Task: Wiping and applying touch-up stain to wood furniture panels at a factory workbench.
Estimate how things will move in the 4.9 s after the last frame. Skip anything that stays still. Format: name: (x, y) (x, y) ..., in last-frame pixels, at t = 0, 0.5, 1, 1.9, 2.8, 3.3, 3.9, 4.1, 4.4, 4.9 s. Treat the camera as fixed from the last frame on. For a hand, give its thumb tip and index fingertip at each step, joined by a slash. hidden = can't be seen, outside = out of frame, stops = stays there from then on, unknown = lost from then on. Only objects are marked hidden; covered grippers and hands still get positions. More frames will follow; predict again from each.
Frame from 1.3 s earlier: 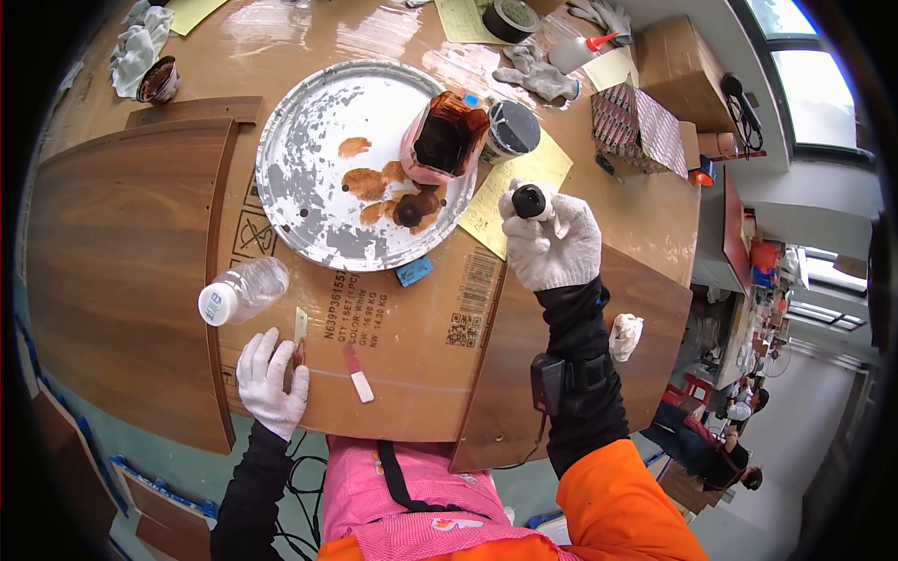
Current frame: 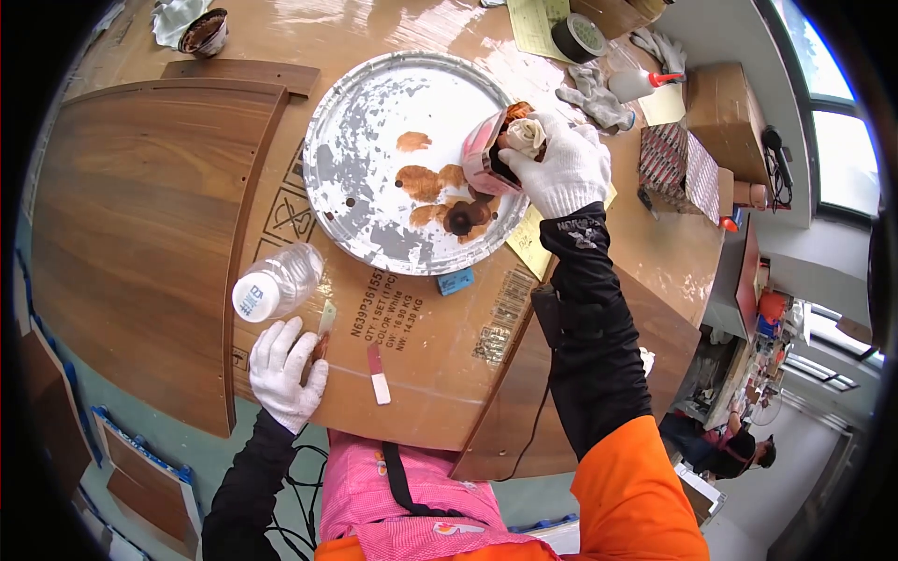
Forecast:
white cloth stain dauber with dark tip: (523, 136) (531, 134) (551, 159) (582, 242) (482, 223) (502, 228) (555, 275) (602, 278) (616, 234) (578, 214)
right hand: (509, 154)/(529, 128) (505, 151)/(526, 132) (531, 153)/(543, 140) (610, 241)/(578, 228) (470, 224)/(490, 196) (471, 216)/(502, 194) (575, 263)/(557, 266) (608, 275)/(606, 268) (595, 243)/(618, 215) (564, 229)/(574, 196)

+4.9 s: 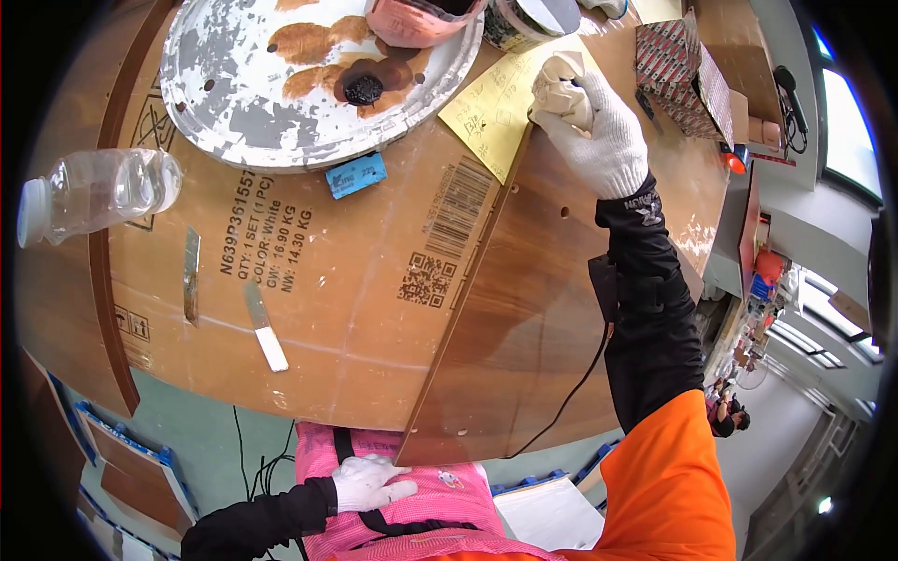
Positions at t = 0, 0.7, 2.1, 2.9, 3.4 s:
white cloth stain dauber with dark tip: (560, 93) (551, 171) (535, 184) (442, 399) (477, 296)
left hand: (414, 491)/(405, 469) (411, 480)/(402, 478) (408, 476)/(390, 477) (409, 477)/(401, 475) (417, 467)/(415, 458)
right hand: (541, 114)/(553, 67) (524, 191)/(535, 147) (506, 204)/(523, 164) (441, 394)/(431, 360) (456, 319)/(467, 277)

